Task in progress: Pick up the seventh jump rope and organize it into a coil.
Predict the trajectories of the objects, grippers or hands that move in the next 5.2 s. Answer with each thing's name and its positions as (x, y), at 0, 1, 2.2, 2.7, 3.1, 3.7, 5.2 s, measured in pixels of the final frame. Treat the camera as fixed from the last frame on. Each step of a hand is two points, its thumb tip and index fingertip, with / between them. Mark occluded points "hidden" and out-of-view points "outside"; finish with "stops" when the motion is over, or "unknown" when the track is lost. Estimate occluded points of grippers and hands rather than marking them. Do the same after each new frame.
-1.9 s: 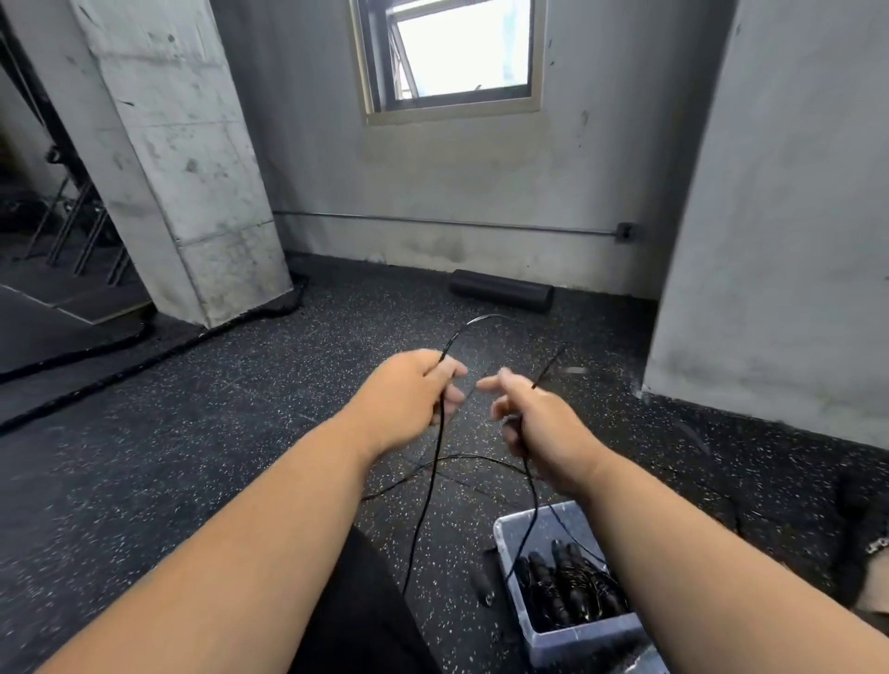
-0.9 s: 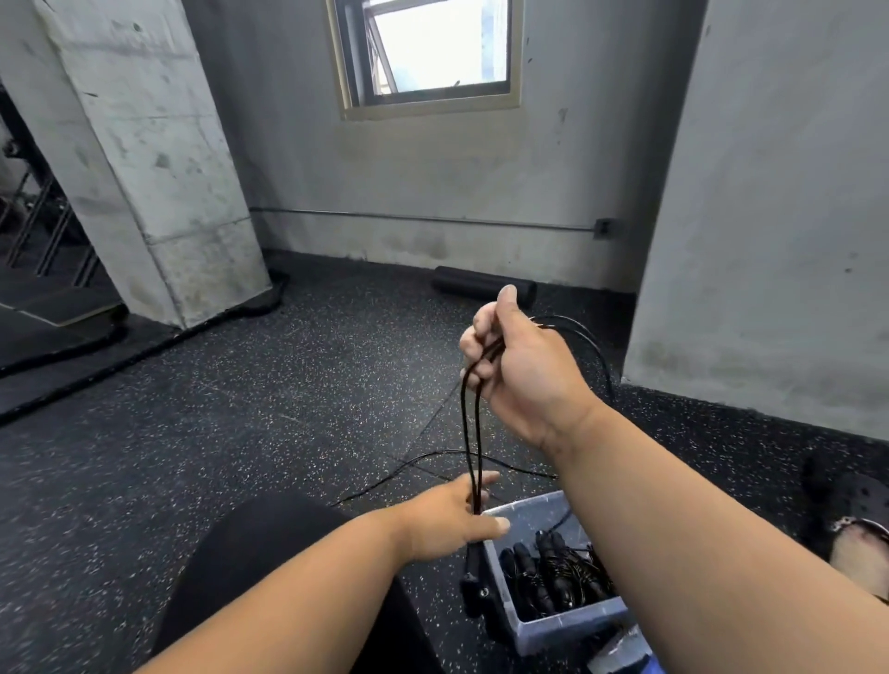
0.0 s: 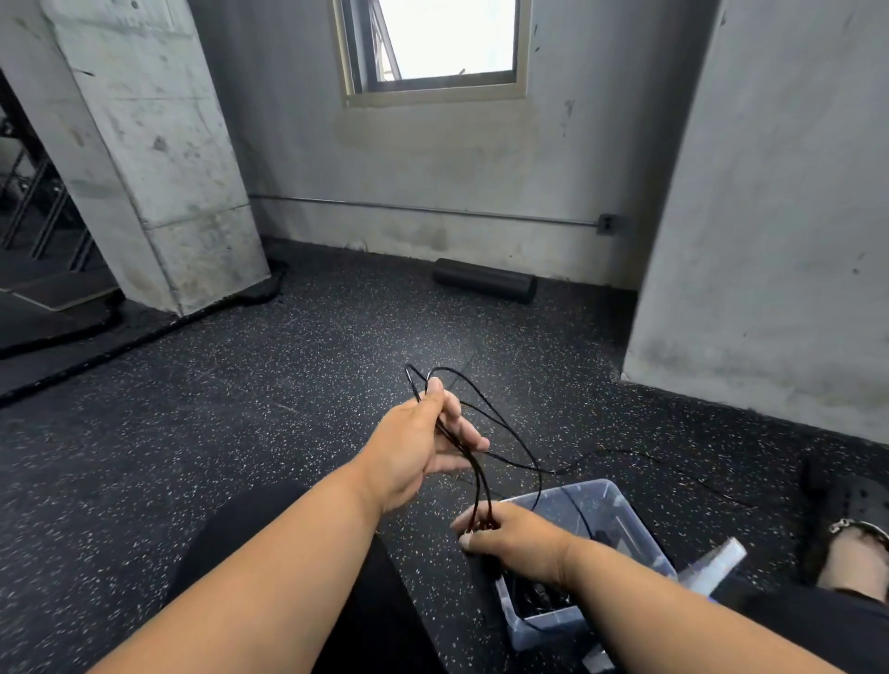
black jump rope with foam handles: (481, 500) (444, 578) (479, 569) (492, 555) (497, 541) (504, 530) (462, 492)
left hand: (436, 378)/(459, 414) (311, 371)/(353, 371) (461, 446)/(465, 473) (466, 458)/(441, 500) (449, 434)/(440, 472) (445, 451)/(439, 477) (479, 460)/(467, 508)
right hand: (462, 543)/(455, 534) (443, 541)/(410, 560) (456, 563)/(451, 557) (468, 543)/(470, 528) (463, 527)/(468, 505) (473, 526)/(475, 504) (477, 511)/(483, 480)

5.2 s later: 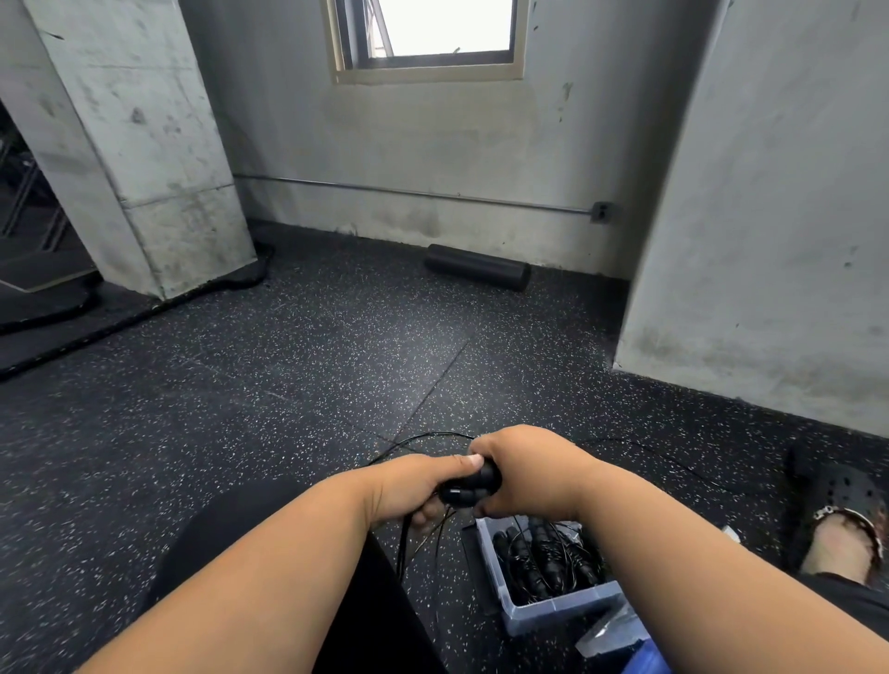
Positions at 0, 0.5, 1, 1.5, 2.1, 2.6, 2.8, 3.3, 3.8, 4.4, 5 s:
black jump rope with foam handles: (465, 486) (465, 466) (412, 390) (450, 451) (518, 498) (450, 408) (436, 419) (504, 479) (514, 467) (454, 423) (461, 479)
left hand: (484, 454)/(470, 502) (491, 473)/(459, 484) (405, 362)/(442, 403) (472, 478)/(432, 464) (525, 558)/(511, 493) (476, 435)/(442, 375) (455, 447)/(422, 407) (509, 532)/(499, 452) (535, 520)/(508, 444) (476, 455)/(454, 405) (479, 518)/(451, 475)
right hand: (481, 506)/(488, 474) (483, 473)/(483, 436) (416, 494)/(439, 513) (510, 456)/(525, 450) (508, 460)/(512, 452) (463, 461)/(469, 468) (475, 455)/(498, 470) (496, 427)/(521, 424) (500, 433)/(500, 436) (468, 459)/(486, 480) (481, 507)/(498, 516)

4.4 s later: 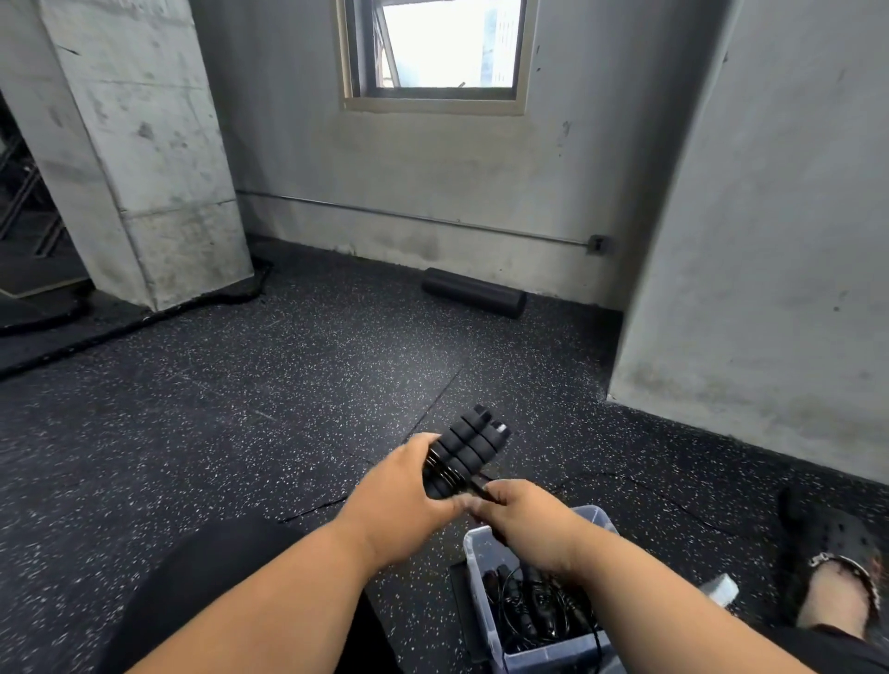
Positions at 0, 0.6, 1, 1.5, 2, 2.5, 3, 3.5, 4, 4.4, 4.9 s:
black jump rope with foam handles: (453, 461) (459, 522) (450, 499) (502, 547) (516, 528) (459, 472) (497, 546) (489, 520) (446, 480) (442, 471) (425, 457)
left hand: (475, 497)/(454, 443) (476, 565)/(448, 516) (468, 533)/(448, 498) (507, 590)/(503, 524) (533, 580)/(515, 505) (480, 505)/(458, 452) (494, 588)/(489, 525) (512, 571)/(499, 451) (455, 518)/(446, 462) (463, 515)/(452, 456) (449, 498)/(435, 439)
right hand: (467, 500)/(485, 524) (480, 555)/(497, 565) (476, 552)/(485, 557) (478, 509)/(511, 489) (508, 484)/(520, 492) (482, 505)/(498, 528) (482, 516)/(505, 499) (480, 468)/(490, 500) (473, 503)/(497, 508) (494, 511)/(514, 508) (490, 513)/(498, 516)

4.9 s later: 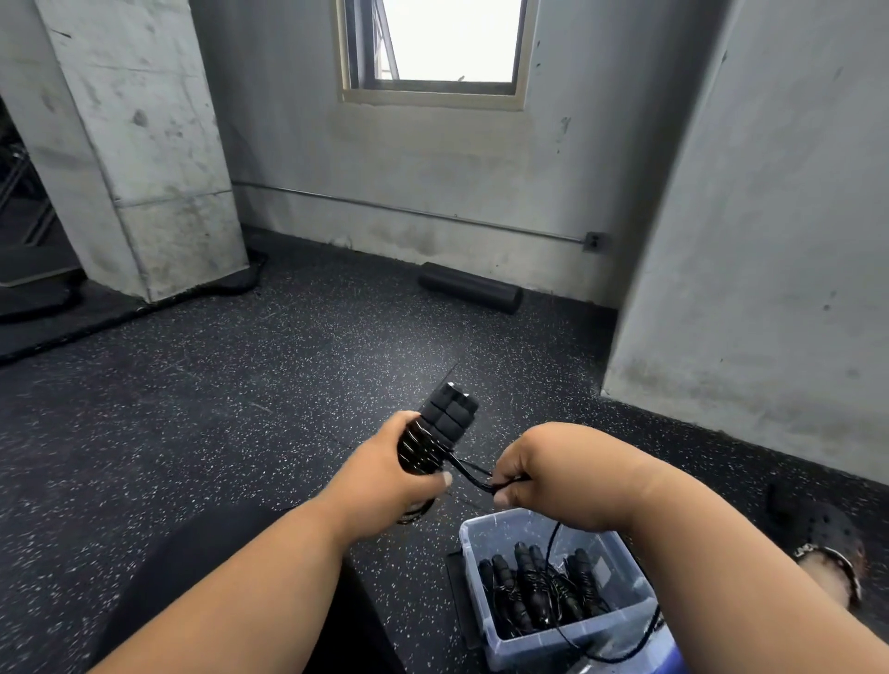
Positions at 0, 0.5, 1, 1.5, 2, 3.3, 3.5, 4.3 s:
black jump rope with foam handles: (428, 442) (427, 445) (481, 521) (519, 540) (449, 452) (444, 453) (449, 449) (440, 441)
left hand: (451, 481)/(437, 425) (447, 486)/(437, 431) (478, 554)/(496, 486) (533, 602)/(521, 503) (478, 486)/(450, 429) (473, 465)/(454, 428) (477, 453)/(465, 435) (469, 440)/(451, 427)
right hand: (492, 495)/(500, 498) (505, 483)/(514, 495) (488, 497)/(511, 484) (510, 502)/(523, 488) (485, 476)/(498, 493) (466, 479)/(480, 503) (482, 465)/(481, 482) (474, 454)/(483, 434)

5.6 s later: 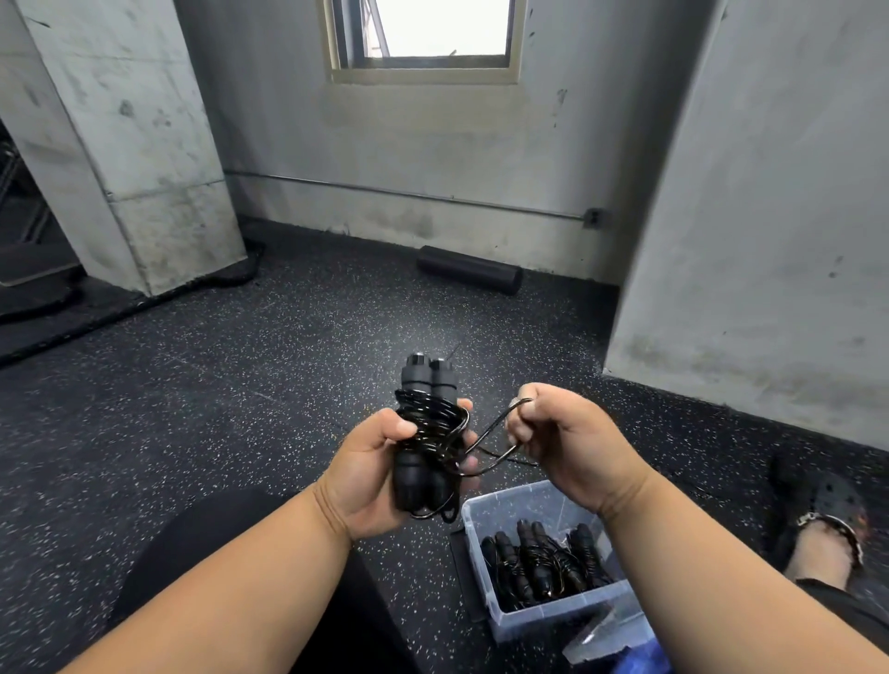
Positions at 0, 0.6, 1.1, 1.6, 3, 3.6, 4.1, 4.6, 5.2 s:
black jump rope with foam handles: (428, 435) (450, 465) (450, 468) (443, 460) (455, 492) (461, 492) (462, 495) (461, 506) (457, 503)
left hand: (430, 432)/(478, 410) (444, 465)/(488, 454) (470, 436)/(486, 443) (462, 429)/(471, 433) (471, 454)/(470, 456) (478, 462)/(475, 456) (474, 462)/(474, 462) (479, 453)/(473, 471) (471, 467)/(473, 473)
right hand: (520, 415)/(532, 418) (462, 451)/(468, 440) (465, 444)/(487, 451) (472, 430)/(470, 440) (468, 453)/(473, 463) (485, 463)/(502, 458) (496, 474)/(487, 467) (496, 483)/(499, 471) (493, 486)/(501, 474)

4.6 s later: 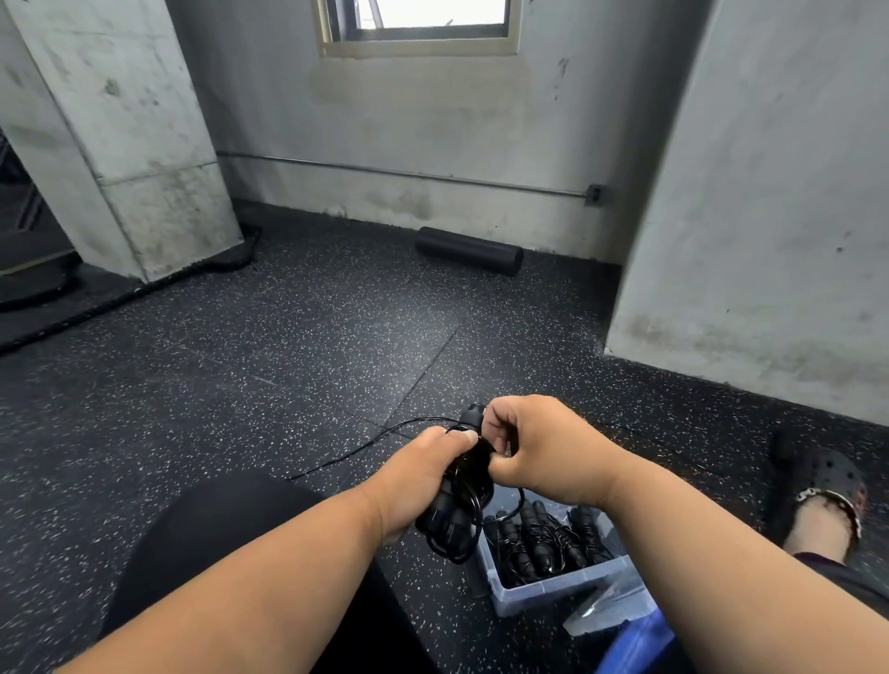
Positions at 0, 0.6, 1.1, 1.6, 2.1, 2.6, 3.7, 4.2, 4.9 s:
left hand: (477, 434)/(472, 452) (469, 448)/(472, 454) (466, 446)/(458, 462) (463, 445)/(464, 461) (477, 463)/(472, 456) (478, 454)/(469, 458) (481, 435)/(473, 444) (487, 437)/(475, 448) (489, 441)/(482, 449)
right hand: (495, 463)/(498, 452) (492, 466)/(500, 455) (481, 469)/(492, 456) (481, 467)/(499, 457) (479, 464)/(495, 455) (492, 463)/(489, 456) (494, 457)/(487, 457) (495, 460)/(502, 454) (501, 442)/(511, 441)

